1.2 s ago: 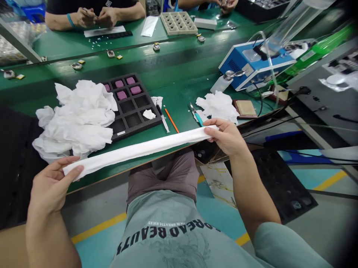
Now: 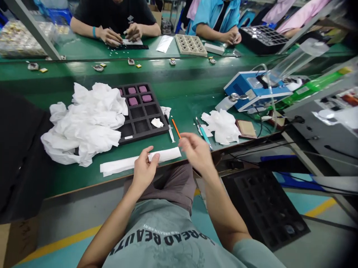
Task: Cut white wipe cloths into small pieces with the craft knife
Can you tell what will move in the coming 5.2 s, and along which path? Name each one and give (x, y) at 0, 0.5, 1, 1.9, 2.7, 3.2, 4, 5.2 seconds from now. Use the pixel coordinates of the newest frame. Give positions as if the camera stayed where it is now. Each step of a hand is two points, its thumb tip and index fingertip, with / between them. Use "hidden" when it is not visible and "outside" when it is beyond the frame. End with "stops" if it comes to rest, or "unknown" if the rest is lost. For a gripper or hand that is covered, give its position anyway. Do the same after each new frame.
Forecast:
white wipe cloth: (140, 161) (143, 159) (154, 155) (145, 159) (161, 167) (174, 182) (170, 195) (169, 197)
teal craft knife: (204, 133) (208, 131) (195, 175) (186, 163) (196, 168) (193, 184) (192, 195) (193, 198)
left hand: (156, 154)/(154, 148) (160, 151)/(159, 146) (174, 144)/(170, 141) (152, 155)/(147, 146) (189, 162)/(180, 166) (180, 182)/(171, 192) (180, 195)/(166, 203) (179, 202)/(165, 208)
right hand: (181, 138)/(179, 136) (211, 138)/(209, 134) (194, 179)/(189, 183) (186, 169)/(183, 168) (192, 173)/(186, 174) (187, 188)/(180, 184) (188, 198)/(180, 194) (187, 198)/(178, 195)

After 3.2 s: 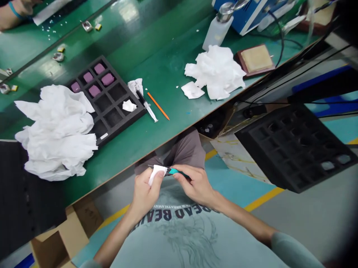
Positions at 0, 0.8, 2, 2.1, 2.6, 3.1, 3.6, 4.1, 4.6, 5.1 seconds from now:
white wipe cloth: (157, 174) (157, 187) (157, 189) (157, 187) (157, 185) (154, 168) (150, 152) (151, 137) (149, 138) (134, 121)
teal craft knife: (175, 172) (178, 182) (179, 185) (173, 180) (175, 178) (171, 163) (177, 109) (201, 135) (169, 144) (150, 123)
left hand: (163, 173)/(156, 184) (166, 185)/(155, 195) (167, 191)/(154, 200) (166, 191)/(153, 200) (165, 188)/(156, 195) (159, 167)/(155, 176) (144, 166)/(147, 163) (154, 134)/(153, 136) (150, 138)/(134, 122) (136, 132)/(120, 111)
right hand: (175, 174)/(169, 170) (179, 182)/(173, 179) (177, 183)/(171, 180) (176, 184)/(170, 181) (176, 179)/(171, 177) (164, 165)/(163, 156) (170, 110)/(176, 114) (203, 136)/(199, 130) (174, 142)/(169, 137) (165, 117)/(159, 110)

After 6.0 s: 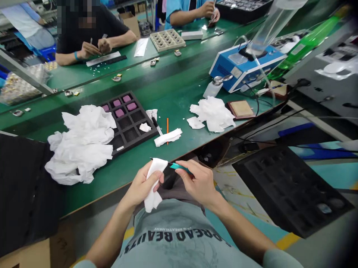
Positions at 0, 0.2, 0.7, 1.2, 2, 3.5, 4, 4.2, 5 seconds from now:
white wipe cloth: (154, 182) (155, 172) (158, 175) (159, 198) (162, 209) (161, 211) (149, 147) hidden hidden
teal craft knife: (177, 167) (174, 172) (177, 171) (174, 191) (181, 207) (198, 183) (198, 155) (203, 159) (218, 166)
small white cloth piece: (168, 137) (168, 137) (168, 137) (168, 137) (168, 137) (168, 137) (172, 136) (173, 132) (205, 106)
left hand: (162, 170)/(162, 179) (163, 177)/(165, 174) (165, 168)/(165, 173) (167, 191)/(160, 203) (173, 210)/(163, 218) (174, 206)/(161, 216) (168, 144)/(169, 144) (172, 134)/(172, 131) (215, 106)/(204, 90)
right hand: (179, 169)/(173, 165) (178, 174)/(174, 168) (180, 174)/(177, 168) (178, 194)/(173, 188) (184, 205)/(178, 200) (199, 184)/(193, 178) (200, 159)/(195, 156) (207, 162)/(201, 159) (221, 169)/(214, 165)

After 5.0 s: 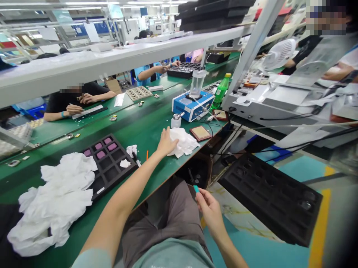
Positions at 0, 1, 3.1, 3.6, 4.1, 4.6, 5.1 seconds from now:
teal craft knife: (196, 190) (206, 189) hidden (159, 172) stops
white wipe cloth: hidden hidden hidden (32, 112) (67, 136) (29, 157) (59, 186)
white wipe cloth: hidden hidden hidden (90, 188) outside outside outside
left hand: (179, 139)/(170, 128) (175, 138)/(169, 132) (32, 226)/(43, 208) (34, 215)/(40, 208) outside (28, 193)/(6, 166) outside
right hand: (196, 192)/(194, 190) (205, 191)/(203, 189) unknown

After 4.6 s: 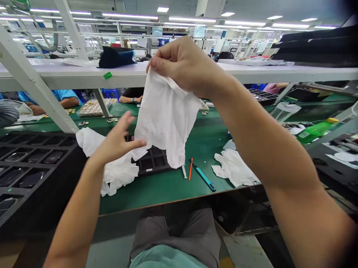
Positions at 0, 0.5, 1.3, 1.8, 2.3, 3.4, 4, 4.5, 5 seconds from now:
white wipe cloth: (167, 115) (158, 144) (160, 138) (164, 126) (164, 124) (175, 169) (173, 177) (174, 165) (171, 172)
left hand: (140, 138)/(130, 116) (129, 125)/(124, 119) (125, 86)/(120, 83) unknown
right hand: (151, 66)/(153, 79) (193, 119)/(195, 119) (206, 97)/(205, 107) (226, 103)/(224, 98) (223, 89)/(226, 84) (208, 153)/(210, 155) (194, 157)/(189, 154) (212, 150)/(212, 151) (215, 151)/(216, 149)

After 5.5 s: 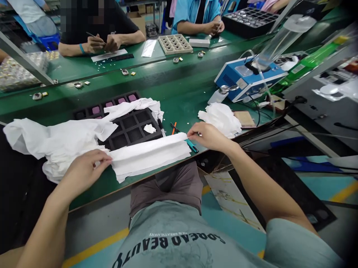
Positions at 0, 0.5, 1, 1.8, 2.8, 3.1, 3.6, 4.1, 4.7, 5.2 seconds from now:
white wipe cloth: (150, 156) (153, 158) (155, 159) (156, 162) (151, 164) (154, 162) (152, 164) (149, 162) (146, 160) (147, 168)
left hand: (112, 159)/(112, 161) (120, 162)/(119, 159) (122, 161)/(121, 154) (122, 174)/(120, 177) (122, 171)/(117, 172) (151, 169)/(152, 166) (127, 172)/(125, 171) (121, 170)/(115, 170) (105, 179)/(103, 175) (123, 172)/(121, 167)
right hand: (190, 137)/(188, 139) (183, 142)/(180, 138) (182, 142)/(181, 143) (193, 149)/(188, 151) (182, 147)/(180, 147) (184, 147)/(181, 144) (183, 153)/(182, 150) (183, 151)/(185, 151) (191, 149)/(191, 148) (183, 152)/(182, 150)

